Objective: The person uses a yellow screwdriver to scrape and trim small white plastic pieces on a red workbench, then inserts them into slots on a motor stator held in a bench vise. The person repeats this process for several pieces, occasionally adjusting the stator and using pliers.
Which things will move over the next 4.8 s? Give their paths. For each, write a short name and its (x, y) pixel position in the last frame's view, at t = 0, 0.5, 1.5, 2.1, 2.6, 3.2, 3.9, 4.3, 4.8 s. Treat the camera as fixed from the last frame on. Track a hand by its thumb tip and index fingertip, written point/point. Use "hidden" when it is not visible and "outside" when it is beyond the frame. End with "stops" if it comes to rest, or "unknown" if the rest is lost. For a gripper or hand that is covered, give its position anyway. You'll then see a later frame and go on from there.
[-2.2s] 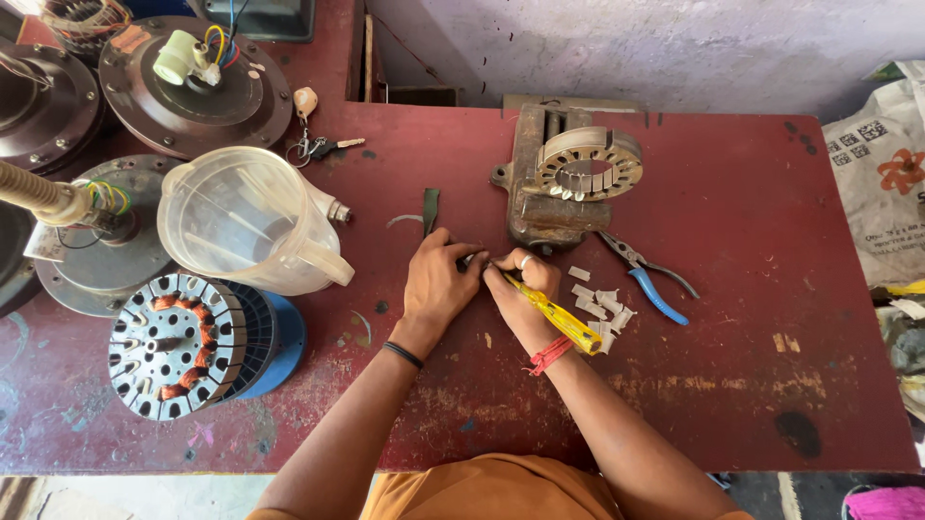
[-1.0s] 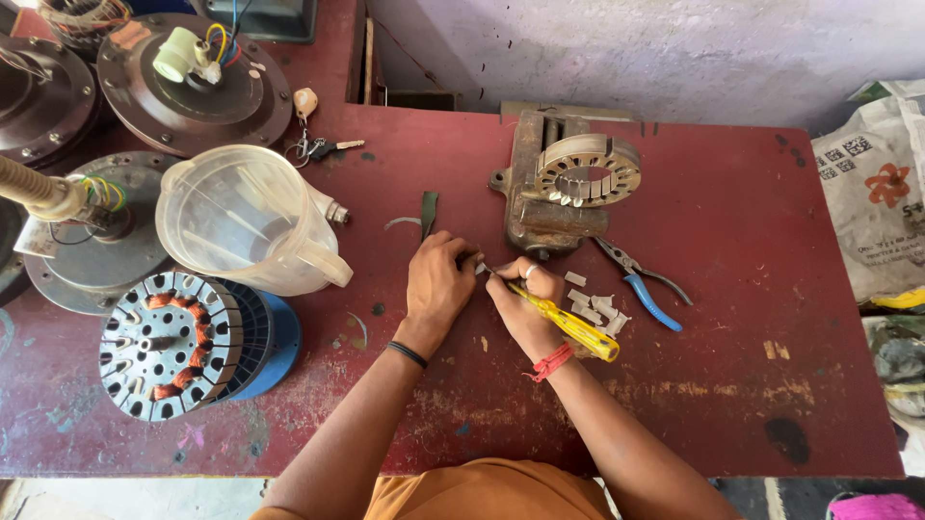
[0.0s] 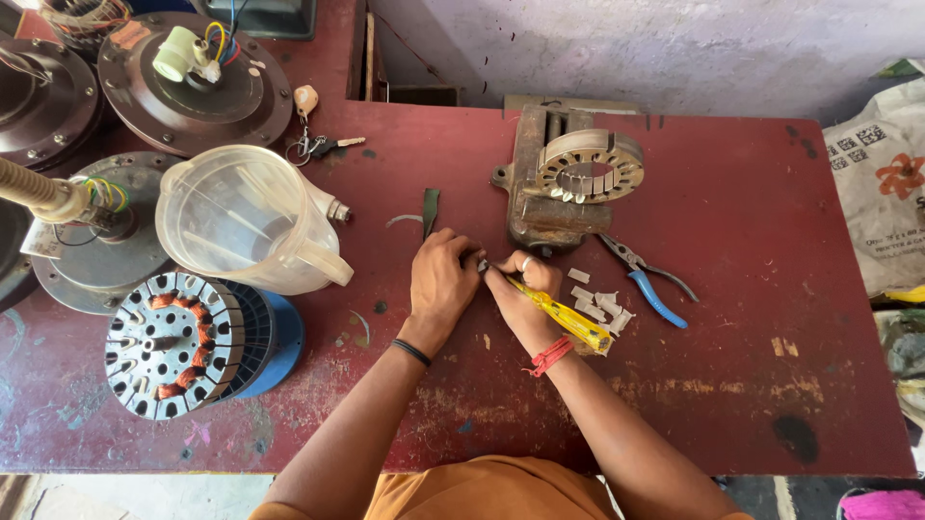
yellow screwdriver: (549, 305) (571, 301) (561, 299) (562, 288) (558, 298) (553, 306) (559, 303) (555, 307) (553, 311)
left hand: (478, 252)/(474, 250) (477, 252)/(479, 243) (460, 267)/(478, 253) (459, 273)/(485, 255) (466, 267)/(485, 257) stops
right hand: (491, 265)/(499, 269) (503, 269)/(506, 272) (491, 280)/(494, 277) (492, 283)/(498, 281) (487, 285)/(493, 282) (487, 289)/(497, 284) (494, 288)/(504, 286) (486, 290)/(494, 286) (486, 290)/(496, 286)

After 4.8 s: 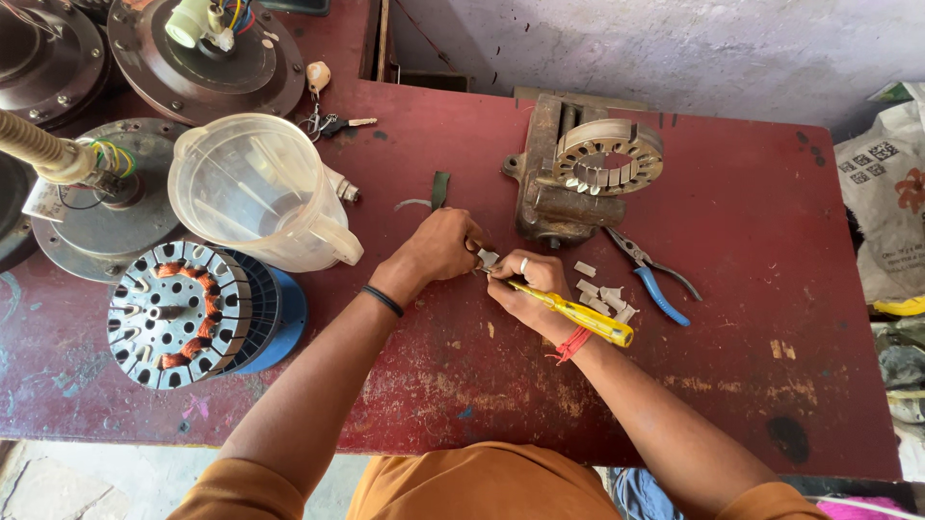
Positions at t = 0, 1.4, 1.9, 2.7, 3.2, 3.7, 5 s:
yellow screwdriver: (558, 303) (557, 306) (570, 296) (552, 303) (539, 306) (542, 312) (531, 325)
left hand: (475, 261)/(489, 243) (476, 260)/(491, 245) (462, 257)/(486, 244) (466, 263)/(465, 253) (470, 264)/(474, 252) stops

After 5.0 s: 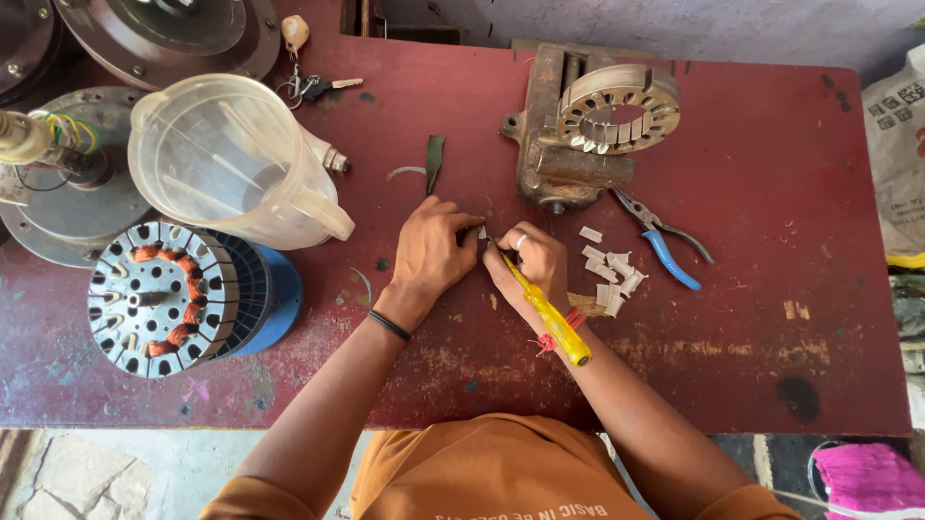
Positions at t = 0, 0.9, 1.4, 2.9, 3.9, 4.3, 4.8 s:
yellow screwdriver: (536, 296) (542, 293) (538, 296) (544, 284) (551, 275) stops
right hand: (491, 244)/(502, 249) (492, 241)/(502, 248) (489, 246)/(502, 250) (490, 236)/(498, 237) stops

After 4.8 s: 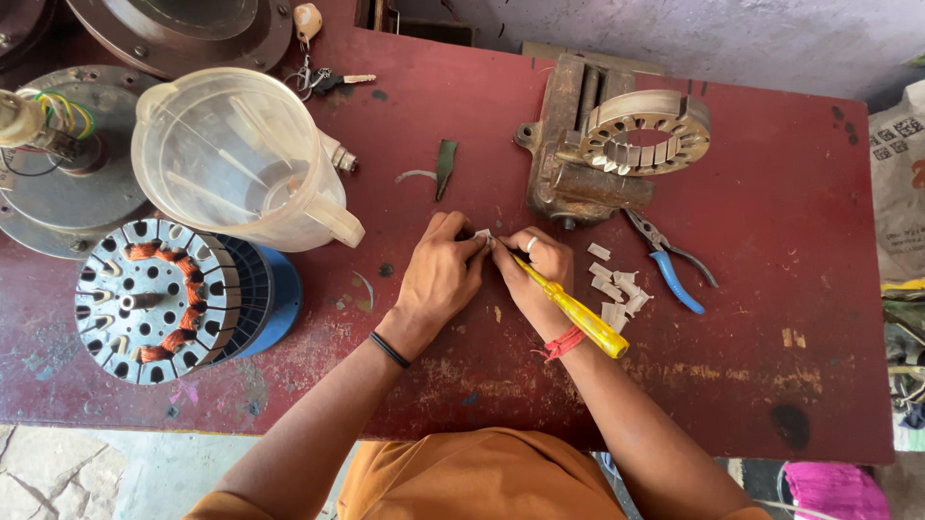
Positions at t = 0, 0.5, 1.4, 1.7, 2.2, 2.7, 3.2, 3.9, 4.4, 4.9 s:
yellow screwdriver: (558, 295) (560, 289) (554, 289) (554, 285) (587, 280) (575, 296) (549, 294) (582, 291) (560, 298) (556, 296)
small white plastic insulation piece: (483, 234) (480, 234) (479, 234) (478, 236) (477, 249) (481, 250) (483, 243) (478, 245) (481, 252) (486, 256)
left hand: (481, 247)/(482, 243) (478, 247)/(481, 240) (480, 248)/(479, 245) (478, 248)/(479, 248) (472, 255)/(479, 232) (473, 257)/(477, 229) (472, 256)/(474, 240) (476, 257)/(466, 240) (462, 253)/(481, 241) (481, 257)/(487, 242)
right hand: (495, 242)/(502, 243) (493, 238)/(501, 242) (491, 239)/(496, 239) (491, 238)/(496, 237) (514, 232)/(512, 237) (505, 247)/(508, 243) (488, 256)/(494, 254) (511, 246)/(510, 246) (500, 255)/(505, 249) (498, 255)/(501, 250)

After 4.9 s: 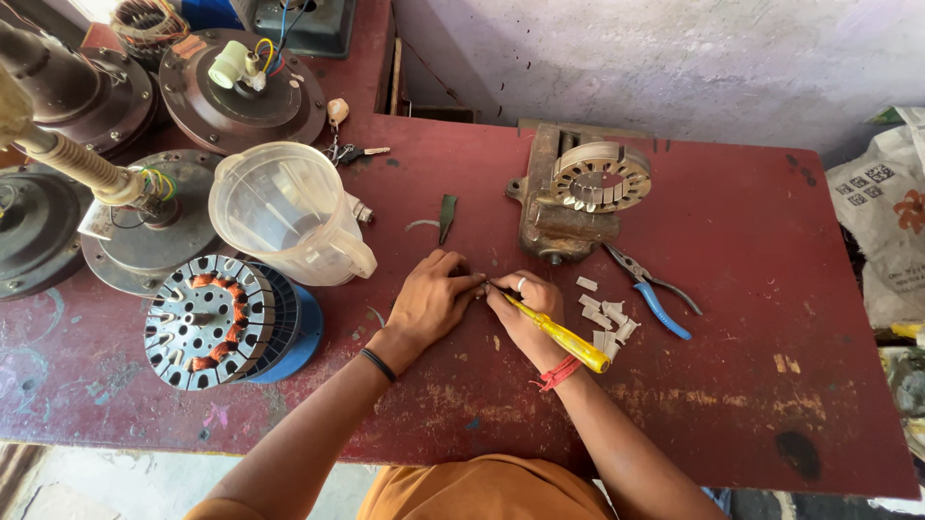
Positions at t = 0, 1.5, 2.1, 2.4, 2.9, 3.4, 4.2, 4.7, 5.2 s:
yellow screwdriver: (545, 322) (557, 337) (537, 331) (534, 336) (592, 322) (739, 282) (701, 283) stops
small white plastic insulation piece: (481, 290) (480, 286) (481, 283) (482, 285) (477, 281) (482, 288) (523, 271) (566, 256) (616, 213)
left hand: (477, 291)/(481, 278) (470, 290)/(474, 276) (462, 284)/(476, 273) (459, 283)/(474, 272) (465, 286)/(474, 271) (477, 298)/(483, 281) (511, 268)/(511, 241) (497, 265)/(494, 247) (504, 283)/(504, 272)
right hand: (491, 288)/(493, 284) (497, 302)/(504, 303) (479, 300)/(480, 293) (480, 303)/(483, 301) (512, 310)/(511, 312) (712, 305)/(704, 304) (535, 308)/(555, 255) (565, 268)/(574, 257) (616, 224)/(622, 218)

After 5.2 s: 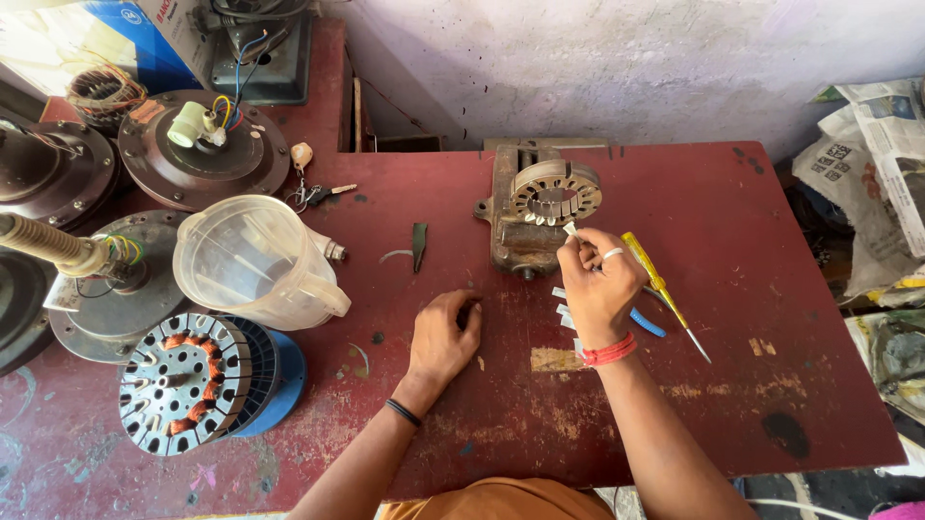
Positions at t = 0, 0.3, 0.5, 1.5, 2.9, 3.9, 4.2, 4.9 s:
right hand: (572, 239)/(577, 233) (566, 236)/(573, 224) (556, 233)/(568, 226) (563, 225)/(567, 221) (563, 225)/(566, 224) (555, 226)/(564, 218) (549, 221)/(567, 221) (562, 225)/(599, 197)

